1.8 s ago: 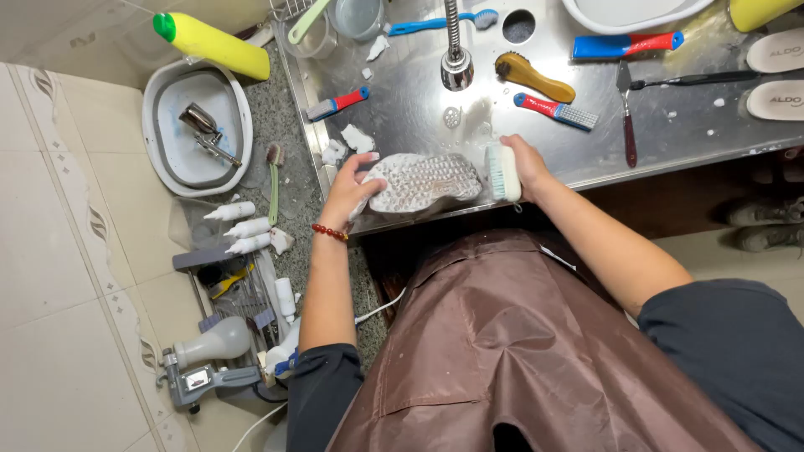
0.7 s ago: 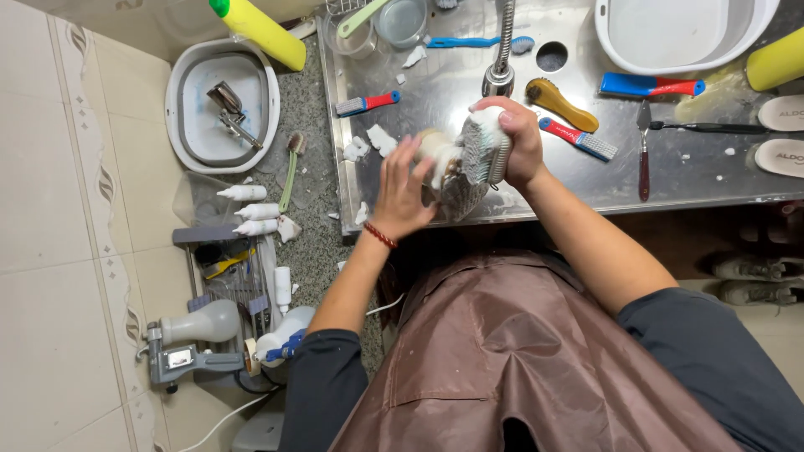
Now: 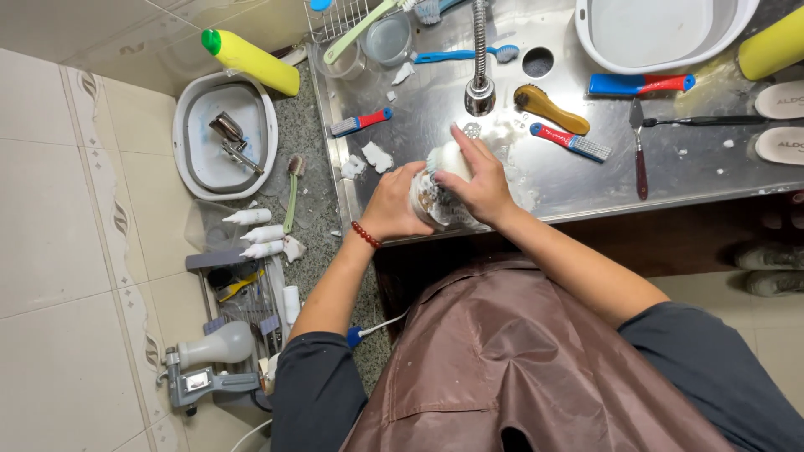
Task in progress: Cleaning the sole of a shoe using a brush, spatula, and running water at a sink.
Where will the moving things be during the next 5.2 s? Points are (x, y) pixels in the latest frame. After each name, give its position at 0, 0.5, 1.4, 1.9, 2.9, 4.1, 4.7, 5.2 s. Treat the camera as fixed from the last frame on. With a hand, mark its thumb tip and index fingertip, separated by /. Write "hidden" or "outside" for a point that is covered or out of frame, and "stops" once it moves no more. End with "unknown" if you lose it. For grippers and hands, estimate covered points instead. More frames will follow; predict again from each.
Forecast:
white sneaker with brown sole: (442, 201) (450, 191) (468, 186) (476, 183) (463, 187) (478, 181) (447, 182) (458, 187)
white scrub brush: (450, 166) (476, 175) (473, 160) (488, 148) (486, 162) (489, 160) (481, 174) (425, 183)
left hand: (431, 229)/(424, 164) (457, 221)/(448, 159) (462, 198)/(471, 135) (479, 193)/(479, 135) (470, 213)/(461, 154) (498, 199)/(484, 138) (459, 215)/(442, 157) (441, 216)/(427, 173)
right hand: (440, 176)/(455, 127) (464, 195)/(478, 145) (460, 180)/(470, 132) (472, 163)/(485, 117) (469, 178)/(478, 136) (473, 172)/(497, 131) (469, 187)/(479, 155) (415, 201)/(419, 159)

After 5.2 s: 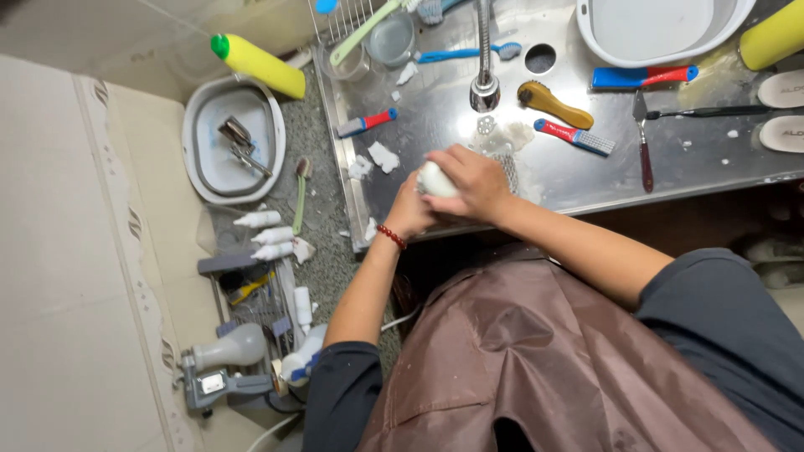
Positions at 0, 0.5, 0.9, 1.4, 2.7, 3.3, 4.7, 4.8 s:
white sneaker with brown sole: (467, 186) (450, 184) (463, 179) (455, 179) (459, 172) (457, 168) (473, 159) (461, 153)
white scrub brush: (436, 181) (487, 153) (493, 152) (486, 165) (497, 155) (494, 153) (446, 164) (483, 167)
left hand: (451, 215)/(436, 173) (449, 211)/(439, 159) (462, 208)/(448, 153) (461, 210)/(451, 154) (452, 202)/(439, 145) (452, 200)/(440, 140) (457, 185)/(439, 138) (461, 186)/(441, 129)
right hand: (426, 199)/(430, 158) (473, 166)/(482, 134) (496, 149)/(498, 129) (474, 178)/(483, 144) (485, 165)/(496, 138) (483, 163)/(492, 134) (434, 183)/(440, 143) (473, 182)/(478, 145)

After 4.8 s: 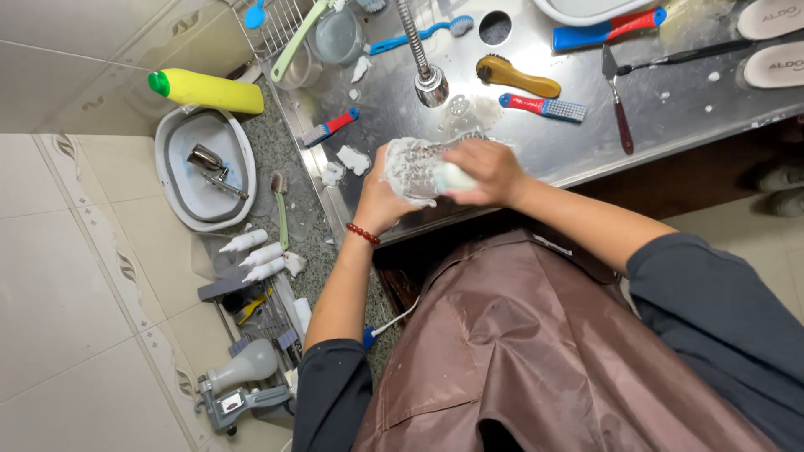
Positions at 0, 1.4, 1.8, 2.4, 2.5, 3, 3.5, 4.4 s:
white sneaker with brown sole: (430, 166) (462, 168) (454, 175) (438, 187) (433, 195) (425, 187) (455, 176) (440, 174)
white scrub brush: (455, 177) (457, 115) (448, 159) (444, 150) (427, 166) (455, 158) (410, 201) (484, 134)
left hand: (436, 200)/(406, 144) (467, 199)/(443, 134) (456, 199)/(442, 136) (438, 203)/(423, 159) (432, 203)/(419, 163) (434, 204)/(406, 168) (427, 202)/(407, 177) (429, 199)/(399, 168)
right hand: (447, 194)/(444, 156) (433, 130)/(439, 93) (428, 170)/(428, 133) (424, 160)/(431, 136) (413, 179)/(416, 150) (439, 170)/(444, 143) (410, 213)/(407, 177) (468, 142)/(477, 116)

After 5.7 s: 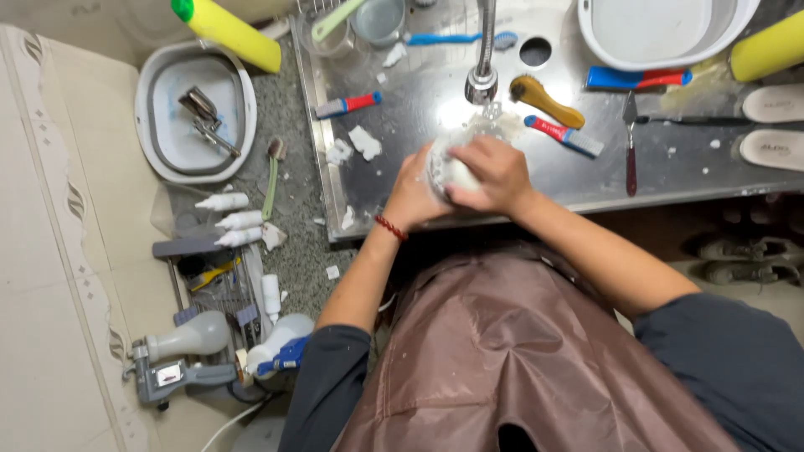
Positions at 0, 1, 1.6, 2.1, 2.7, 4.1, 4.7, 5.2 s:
white sneaker with brown sole: (447, 173) (451, 174) (469, 175) (463, 161) (454, 151) (481, 141) (488, 149) (477, 158)
white scrub brush: (459, 175) (492, 150) (539, 140) (558, 127) stops
flexible chrome faucet sprayer: (480, 85) (480, 85) (480, 85) (480, 85) (493, 72) (449, 98) stops
left hand: (465, 200)/(446, 138) (454, 209)/(443, 147) (450, 209)/(434, 150) (440, 194)/(410, 140) (435, 181)/(404, 128) (441, 116)/(447, 103) (467, 111)/(460, 107) (435, 134)/(434, 124)
right hand: (449, 188)/(452, 155) (473, 145)/(483, 118) (503, 148)/(512, 124) outside (493, 68)/(480, 46) (494, 141)/(498, 114) (498, 146)/(502, 125) (466, 146)/(475, 138)

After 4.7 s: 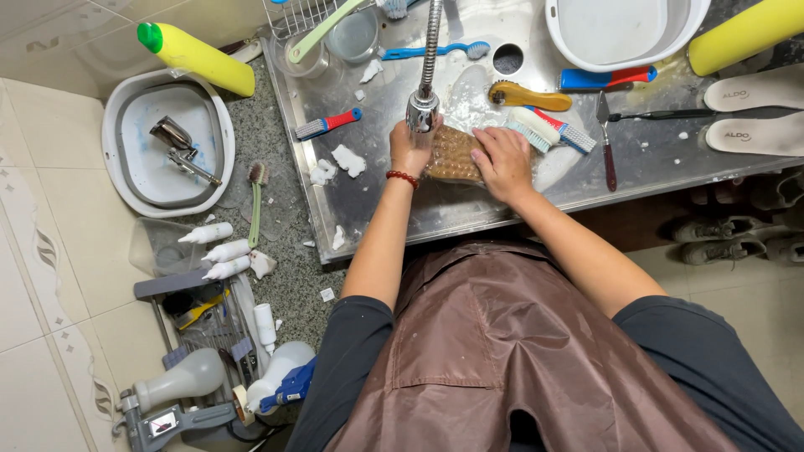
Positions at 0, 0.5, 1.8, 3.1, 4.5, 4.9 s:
white sneaker with brown sole: (465, 156) (455, 165) (450, 167) (437, 149) (466, 159) (442, 171)
flexible chrome faucet sprayer: (422, 112) (422, 112) (433, 107) (473, 115) (487, 102) (479, 107)
left hand: (440, 121)/(433, 119) (412, 146)/(410, 136) (434, 199)/(402, 145) (385, 129)/(395, 128) (441, 195)/(423, 137) (430, 206)/(402, 154)
right hand: (474, 152)/(475, 131) (443, 155)/(451, 147) (432, 121)/(427, 71) (472, 128)/(470, 96) (480, 124)/(475, 94) (461, 114)/(469, 114)

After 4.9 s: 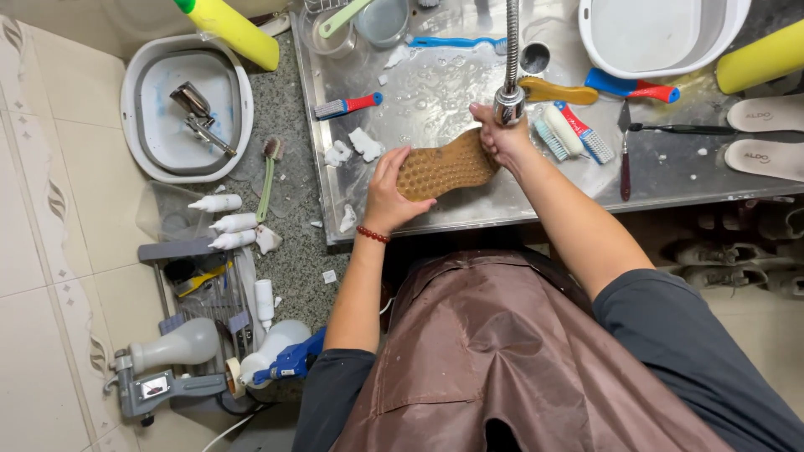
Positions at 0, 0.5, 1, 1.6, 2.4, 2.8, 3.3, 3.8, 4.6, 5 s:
white sneaker with brown sole: (447, 167) (449, 166) (458, 173) (454, 173) (442, 177) (445, 180) (432, 182) (426, 179) (436, 177) (436, 180)
white scrub brush: (557, 133) (557, 133) (557, 133) (558, 137) (569, 154) stops
metal spatula with dark red handle: (624, 151) (624, 151) (624, 151) (624, 151) (613, 140) (622, 119) hidden hidden (412, 130) (377, 141)
left hand: (433, 201)/(409, 146) (436, 191)/(402, 141) (443, 197)/(414, 149) (440, 199)/(407, 153) (433, 214)/(396, 149) (433, 216)/(396, 156) (425, 217)/(380, 167) (416, 222)/(377, 162) (414, 226)/(394, 164) (411, 225)/(397, 166)
right hand: (471, 111)/(479, 112) (485, 117)/(488, 119) (505, 135)/(504, 136) (554, 149)/(565, 104) (611, 168)/(632, 151) (622, 143)/(617, 146) outside outside (490, 200)/(486, 191) (476, 193)/(470, 186)

